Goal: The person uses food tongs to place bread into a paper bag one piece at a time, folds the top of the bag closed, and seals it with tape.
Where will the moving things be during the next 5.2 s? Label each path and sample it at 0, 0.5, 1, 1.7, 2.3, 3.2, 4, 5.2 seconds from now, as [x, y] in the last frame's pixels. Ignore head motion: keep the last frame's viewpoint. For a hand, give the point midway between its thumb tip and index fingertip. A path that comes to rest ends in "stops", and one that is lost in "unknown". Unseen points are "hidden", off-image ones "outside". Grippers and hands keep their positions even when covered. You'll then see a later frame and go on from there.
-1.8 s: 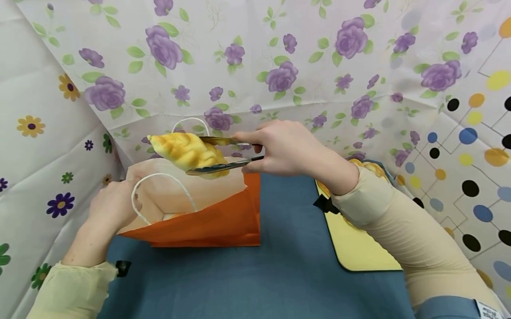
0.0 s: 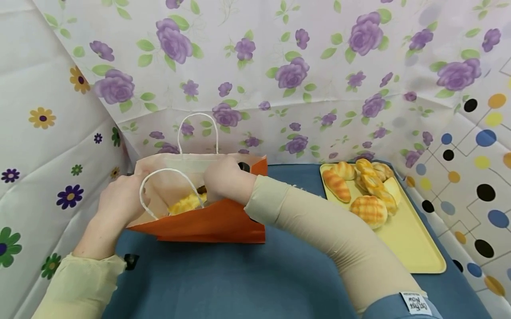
metal food tongs: [202, 191] [204, 192] [206, 180] [246, 162] [300, 155] [375, 189] [395, 210] [388, 212]
wide braided bread: [189, 205] [192, 206] [200, 205] stops
right hand: [213, 194] [213, 198] [207, 185] [244, 164] [298, 158] [371, 194] [392, 215] [384, 213]

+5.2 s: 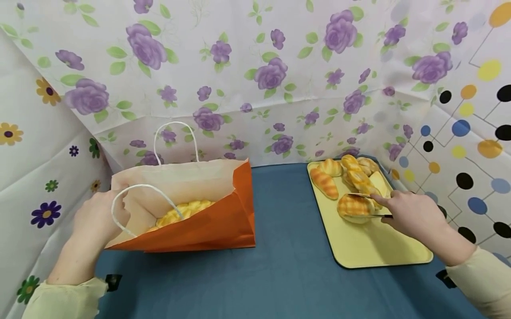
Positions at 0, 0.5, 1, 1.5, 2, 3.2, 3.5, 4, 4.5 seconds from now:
metal food tongs: [374, 206] [369, 198] [369, 189] [365, 178] [351, 162] [229, 159] [214, 175] [220, 197] [195, 188]
round crosshatched bun: [355, 207] [349, 195] [338, 179] [336, 166] [317, 147] [192, 159] [184, 183] [196, 208] [177, 198]
right hand: [369, 208] [368, 203] [369, 195] [370, 184] [351, 168] [236, 163] [218, 176] [222, 199] [198, 189]

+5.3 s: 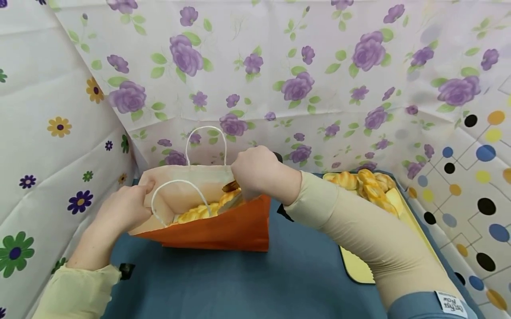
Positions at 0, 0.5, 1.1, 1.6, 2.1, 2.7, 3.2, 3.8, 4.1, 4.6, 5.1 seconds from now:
metal food tongs: [234, 193] [241, 193] [241, 189] [242, 186] [259, 164] [340, 161] [382, 175] [399, 195] [392, 198] [388, 198] [385, 202]
round crosshatched bun: [230, 200] [234, 205] [236, 205] [240, 197] stops
right hand: [248, 186] [249, 192] [245, 188] [249, 186] [265, 166] [337, 165] [381, 179] [396, 198] [392, 203] [389, 206] [384, 208]

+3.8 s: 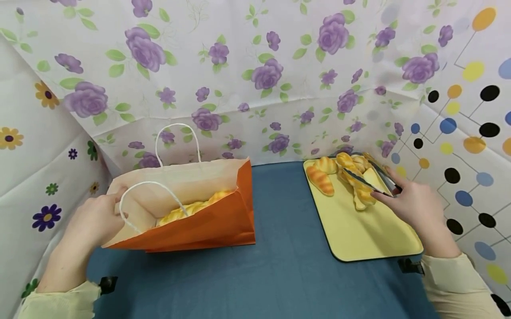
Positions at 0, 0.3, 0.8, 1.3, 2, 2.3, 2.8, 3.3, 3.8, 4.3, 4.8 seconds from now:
metal food tongs: [374, 176] [368, 179] [365, 180] [362, 184] [368, 182] [369, 181] [365, 182] [358, 189] [353, 182] [340, 179] [316, 179]
long twisted bread: [356, 179] [356, 179] [356, 179] [350, 175] [353, 169] [353, 164] [349, 162] [338, 153] [327, 131] [299, 131] [279, 146]
right hand: [372, 180] [368, 184] [366, 188] [362, 191] [365, 187] [367, 185] [362, 186] [348, 193] [345, 190] [330, 186] [309, 190]

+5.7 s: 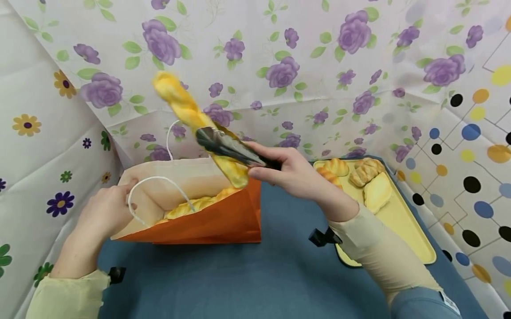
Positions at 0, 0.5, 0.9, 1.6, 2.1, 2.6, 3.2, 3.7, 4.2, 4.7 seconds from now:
metal food tongs: [239, 152] [207, 154] [213, 160] [202, 182] [191, 191] [192, 196] [199, 184] [201, 183] [225, 169] [272, 170]
long twisted bread: [201, 128] [162, 151] [178, 162] [184, 189] [179, 199] [181, 196] [189, 197] stops
right hand: [244, 157] [212, 156] [217, 161] [208, 184] [201, 191] [202, 193] [201, 186] [206, 186] [228, 173] [274, 174]

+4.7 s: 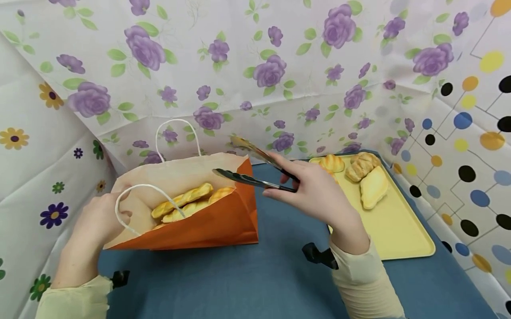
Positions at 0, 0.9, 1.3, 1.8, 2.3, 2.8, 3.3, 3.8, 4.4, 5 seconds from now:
metal food tongs: [259, 170] [312, 178] [335, 179] [343, 185] [344, 187] [343, 186] [342, 186] [344, 186] [346, 185] [338, 181]
orange striped oval roll: [323, 177] [323, 177] [323, 177] [323, 177] [323, 177] [323, 177] [324, 176] [325, 175] [327, 164] [316, 155]
left hand: [130, 203] [130, 209] [132, 200] [117, 201] [114, 208] stops
right hand: [262, 174] [310, 182] [333, 183] [342, 188] [343, 189] [340, 188] [341, 189] [341, 190] [343, 189] [335, 184]

